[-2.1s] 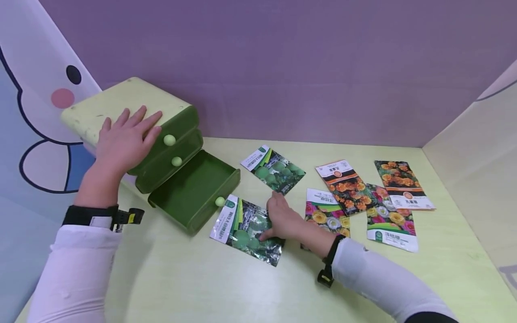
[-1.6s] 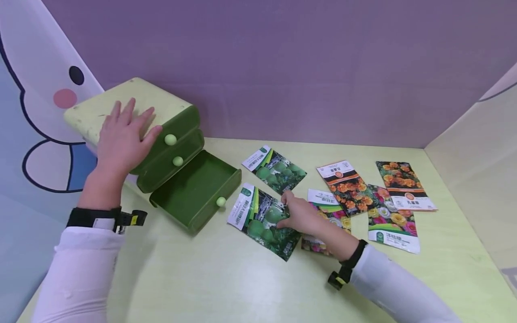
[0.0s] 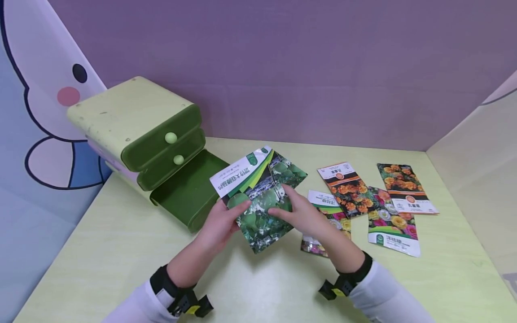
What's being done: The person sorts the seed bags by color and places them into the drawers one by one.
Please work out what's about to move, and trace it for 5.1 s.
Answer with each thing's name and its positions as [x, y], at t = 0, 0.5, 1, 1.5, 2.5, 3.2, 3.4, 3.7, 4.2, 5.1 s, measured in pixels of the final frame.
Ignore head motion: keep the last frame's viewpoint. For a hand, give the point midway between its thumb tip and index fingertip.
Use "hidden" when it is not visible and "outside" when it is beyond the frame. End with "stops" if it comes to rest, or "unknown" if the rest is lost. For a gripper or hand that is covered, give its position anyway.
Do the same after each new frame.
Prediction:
green seed packet: [254, 200] [249, 204] [243, 195] [220, 189] [204, 181] [202, 177] [201, 177] [201, 180] [197, 181] [195, 182]
left hand: [246, 191] [242, 196] [235, 190] [211, 187] [193, 182] [189, 179] [190, 179] [190, 179] [189, 177] [186, 168]
right hand: [271, 192] [264, 196] [259, 185] [272, 158] [277, 169] unknown

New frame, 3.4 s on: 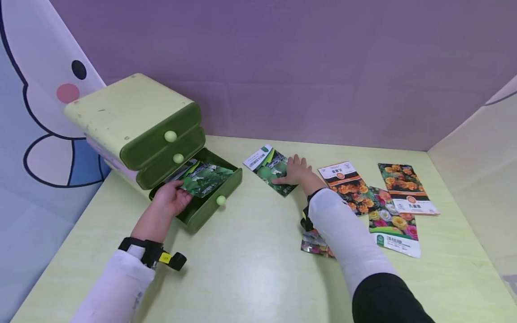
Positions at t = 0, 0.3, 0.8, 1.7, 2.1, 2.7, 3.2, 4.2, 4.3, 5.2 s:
green seed packet: [272, 170] [272, 170] [272, 170] [278, 161] [285, 153] [254, 178] [248, 191] [246, 198] [246, 198] [202, 188]
left hand: [190, 178] [190, 177] [188, 176] [186, 167] [201, 162] [228, 173] [240, 181] [238, 186] [238, 189] [192, 182]

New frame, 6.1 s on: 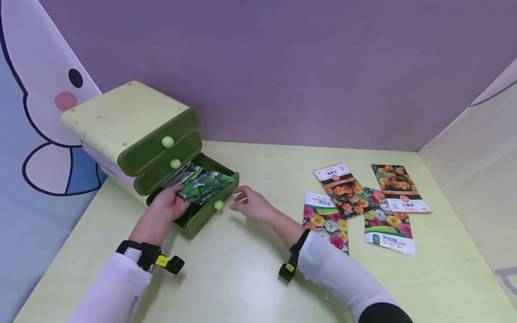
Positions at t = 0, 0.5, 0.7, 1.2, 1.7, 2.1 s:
left hand: [189, 182] [188, 176] [187, 177] [185, 179] [191, 158] [169, 127]
right hand: [231, 196] [222, 198] [220, 201] stops

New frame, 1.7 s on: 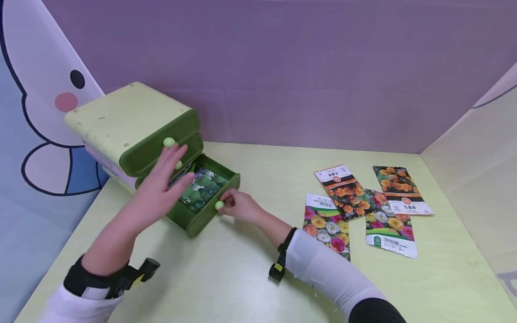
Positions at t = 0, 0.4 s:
left hand: [192, 158] [170, 127]

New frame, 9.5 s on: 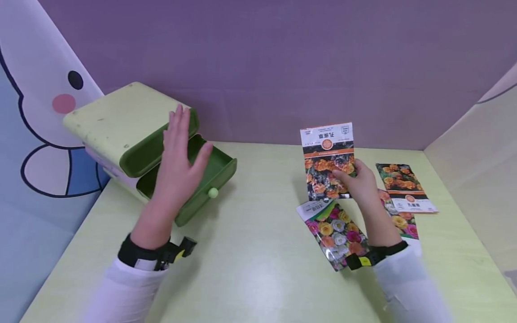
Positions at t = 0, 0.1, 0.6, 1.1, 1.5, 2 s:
orange marigold seed packet: [329, 161] [320, 166] [290, 184] [274, 201] [271, 204] [254, 190]
left hand: [201, 128] [215, 140] [252, 174] [267, 191] [266, 196] [247, 182]
right hand: [331, 163] [322, 166] [295, 183] [281, 197] [277, 198] [290, 186]

